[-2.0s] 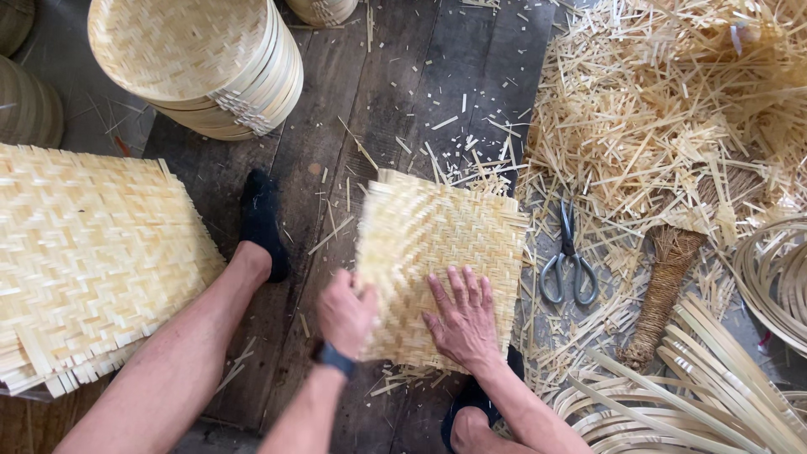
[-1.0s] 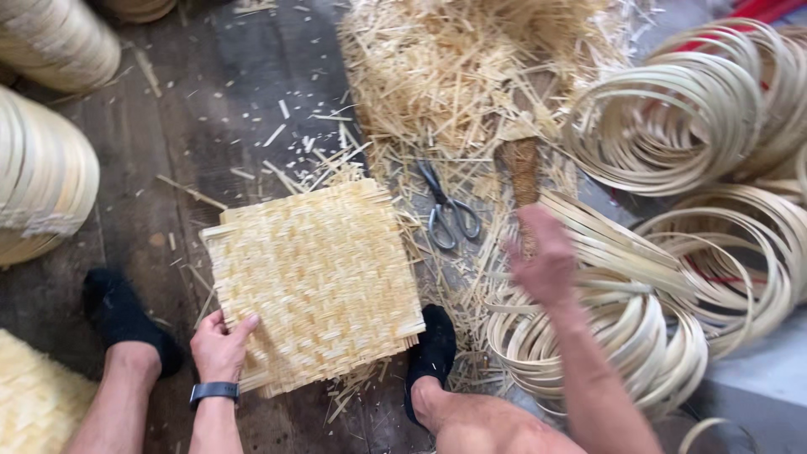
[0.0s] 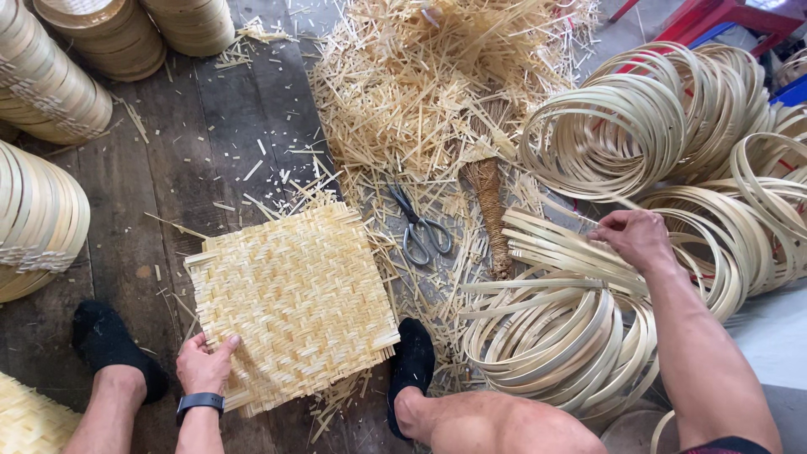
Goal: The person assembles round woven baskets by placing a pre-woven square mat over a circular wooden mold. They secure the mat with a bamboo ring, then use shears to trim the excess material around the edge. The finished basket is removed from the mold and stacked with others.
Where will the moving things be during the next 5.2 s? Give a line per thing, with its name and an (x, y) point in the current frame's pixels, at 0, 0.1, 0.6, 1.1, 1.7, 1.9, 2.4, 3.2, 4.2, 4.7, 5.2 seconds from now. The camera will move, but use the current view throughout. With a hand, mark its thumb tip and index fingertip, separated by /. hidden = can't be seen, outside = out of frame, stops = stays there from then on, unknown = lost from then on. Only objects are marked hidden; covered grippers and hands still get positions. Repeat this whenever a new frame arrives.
bamboo ring: hidden hidden hidden hidden (621, 188) (626, 153) (370, 292) (308, 301) (293, 289) (299, 306) (293, 295)
left hand: (236, 338)/(209, 335) (237, 337)/(211, 335) (238, 333)/(211, 330) (231, 340)/(203, 341) (234, 341)/(203, 343) (234, 340)/(198, 341) (262, 275)/(276, 253) (171, 264)/(189, 290) (162, 285)/(176, 315) (223, 333)/(214, 331) (222, 330)/(210, 325)
right hand: (589, 237)/(600, 228) (587, 227)/(597, 220) (658, 236)/(665, 229) (626, 242)/(628, 223) (623, 230)/(625, 221) (644, 189)/(645, 181) (358, 245)/(320, 233) (384, 200)/(369, 224) (367, 198)/(363, 227) (362, 273)/(362, 254) (359, 266)/(362, 260)

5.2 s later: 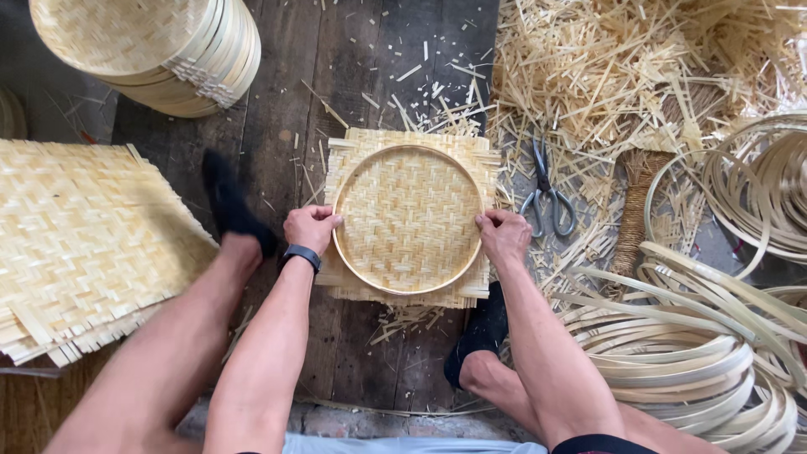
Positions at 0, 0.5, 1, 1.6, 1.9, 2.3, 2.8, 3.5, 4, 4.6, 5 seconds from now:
woven bamboo mat: (409, 218) (409, 218) (409, 218) (421, 219) (428, 219) (425, 221) (422, 221) (409, 230) (408, 240) (411, 243) (418, 242)
bamboo ring: (409, 218) (409, 224) (406, 226) (418, 233) (423, 235) (424, 236) (421, 234) (411, 238) (408, 246) (409, 248) (419, 247)
left hand: (338, 222)/(330, 213) (346, 221)/(338, 217) (339, 224)/(333, 220) (421, 163)/(417, 146) (425, 155)/(424, 150) (420, 155)/(418, 152) (419, 157)/(420, 150) (414, 156)/(406, 166) (414, 161)/(406, 169) (414, 164)/(406, 166) (360, 185)/(345, 185)
right hand: (480, 218)/(485, 213) (485, 218)/(493, 214) (484, 219)/(490, 218) (413, 309)/(400, 247) (410, 290)/(403, 247) (402, 295)/(391, 252) (382, 302)/(387, 254) (427, 163)/(426, 164) (468, 179)/(464, 205) (452, 166)/(469, 189) (378, 164)/(386, 174)

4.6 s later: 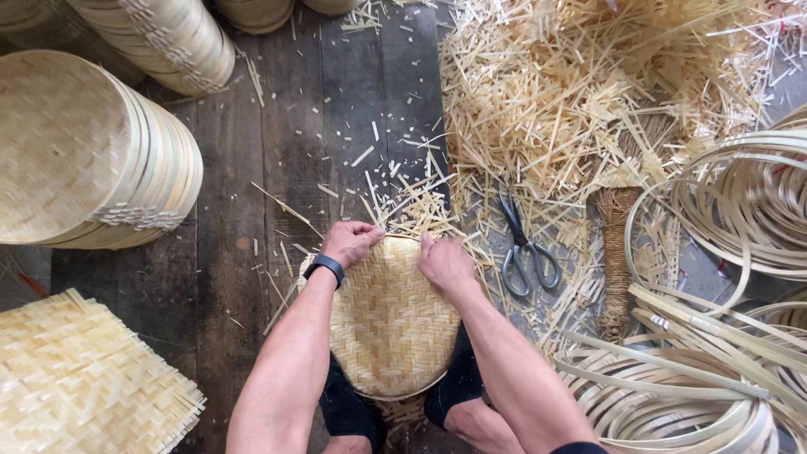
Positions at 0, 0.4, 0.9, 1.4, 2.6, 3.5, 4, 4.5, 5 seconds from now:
woven bamboo mat: (393, 313) (399, 321) (399, 317) (399, 318) (383, 249) (431, 301) (421, 325) (429, 331) (425, 324)
bamboo ring: (393, 317) (401, 323) (401, 321) (400, 319) (383, 250) (431, 307) (421, 326) (429, 334) (425, 325)
round wooden mold: hidden hidden hidden hidden hidden (432, 299) (421, 328) (431, 333) (427, 324)
metal shears: (523, 248) (523, 248) (523, 248) (523, 248) (523, 248) (523, 248) (523, 248) (523, 248) (542, 263)
left hand: (384, 232)/(376, 233) (326, 271)/(312, 271) (325, 286)/(320, 294) (314, 299)/(319, 312) (294, 267)/(289, 271) (321, 282)/(344, 288) (410, 322)/(356, 310) (409, 336)/(393, 305) (472, 310)/(412, 279)
right hand: (425, 228)/(447, 245) (341, 250)/(354, 252) (321, 255)/(346, 227) (306, 297)/(350, 274) (536, 275)/(555, 262) (555, 279)/(515, 270) (450, 314)/(466, 273) (447, 323)/(444, 284) (536, 297)/(556, 285)

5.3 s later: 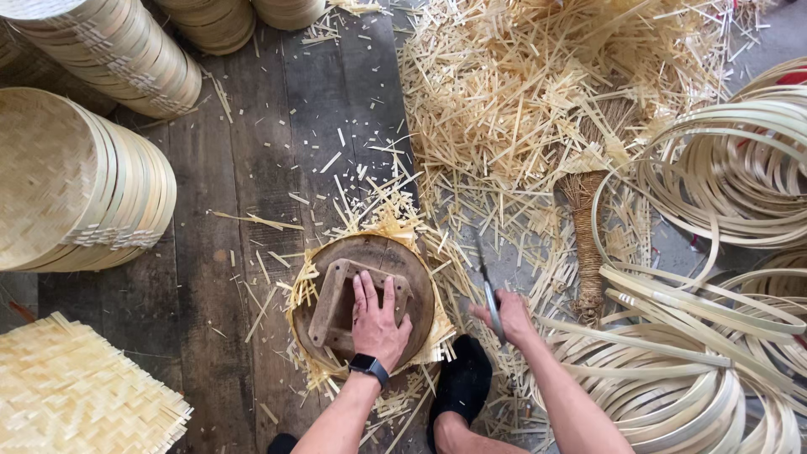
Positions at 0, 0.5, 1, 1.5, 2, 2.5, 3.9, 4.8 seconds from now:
woven bamboo mat: (366, 304) (366, 305) (364, 307) (369, 313) (363, 316) (366, 316) (366, 322) (366, 323)
bamboo ring: (364, 305) (365, 307) (364, 307) (369, 313) (363, 316) (366, 316) (366, 322) (366, 323)
round wooden mold: (363, 304) (364, 306) (364, 306) (369, 311) (363, 316) (366, 316) stops
metal shears: (489, 296) (459, 292) (466, 285) (452, 277) (439, 272) (432, 268) (431, 271) (442, 277)
left hand: (407, 318)/(387, 274) (404, 327)/(389, 279) (387, 339)/(398, 293) (380, 352)/(404, 314) (414, 332)/(373, 295) (400, 355)/(383, 302) (412, 340)/(381, 293) (388, 371)/(403, 318)
right hand: (475, 313)/(491, 309) (468, 296)/(480, 296) (475, 285)/(488, 282) (453, 282)/(472, 261) (443, 281)/(462, 259) (441, 275)/(459, 260) (439, 276)/(457, 256) (445, 280)/(461, 261)

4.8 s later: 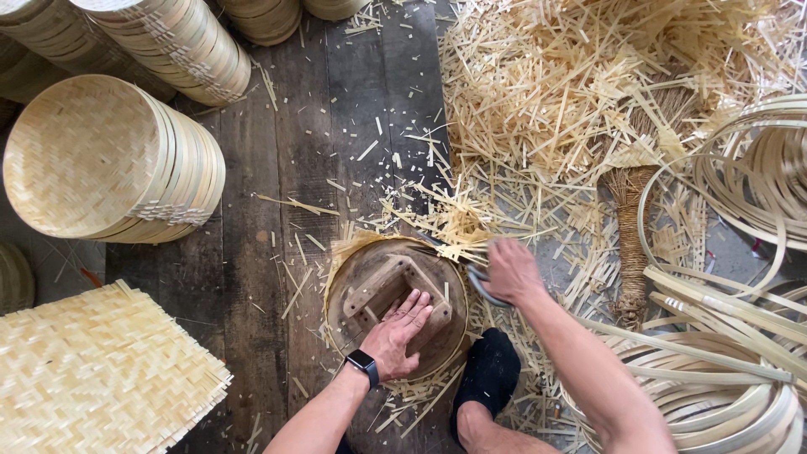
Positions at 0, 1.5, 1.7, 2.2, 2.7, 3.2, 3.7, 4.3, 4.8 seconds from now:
metal shears: (472, 266) (470, 267) (469, 266) (477, 276) (469, 266) (458, 262) (492, 261) (522, 246) (522, 246)
left hand: (414, 356)/(430, 304) (423, 349)/(418, 294) (412, 358)/(417, 303) (403, 363)/(417, 309) (385, 366)/(413, 319) (397, 332)/(402, 309) (408, 228)/(400, 211) (407, 254)/(404, 243) (396, 254)/(394, 242)
right hand: (474, 269)/(491, 251) (471, 271)/(489, 243) (493, 271)/(498, 260) (490, 275)/(501, 275) (488, 262)/(493, 258) (480, 267)/(485, 254) (490, 266)/(507, 261) (446, 294)/(451, 291) (436, 295)/(448, 295)

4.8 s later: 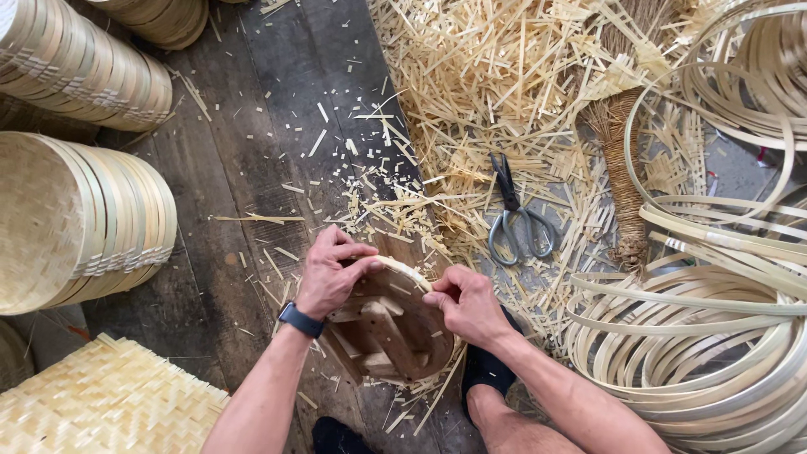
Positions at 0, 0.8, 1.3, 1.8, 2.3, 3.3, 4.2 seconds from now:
woven bamboo mat: (388, 318) (388, 300) (392, 299) (391, 283) (393, 271) (408, 242) (347, 242)
bamboo ring: (388, 318) (388, 300) (392, 299) (391, 283) (393, 271) (405, 248) (347, 242)
round wooden mold: (385, 325) (388, 301) (393, 300) (392, 283) (394, 272) (418, 259) (432, 288)
left hand: (377, 263)/(373, 250) (338, 257)/(331, 254) (325, 315)/(327, 320) (354, 338)/(351, 338) (390, 342)/(390, 348) (364, 285)/(363, 248) (251, 289)/(274, 267)
right hand: (428, 297)/(440, 295) (453, 283)/(456, 276) (458, 290)/(462, 287) (460, 283)/(463, 272) (460, 284)/(465, 284) (421, 262)/(419, 248) (483, 276)/(476, 270)

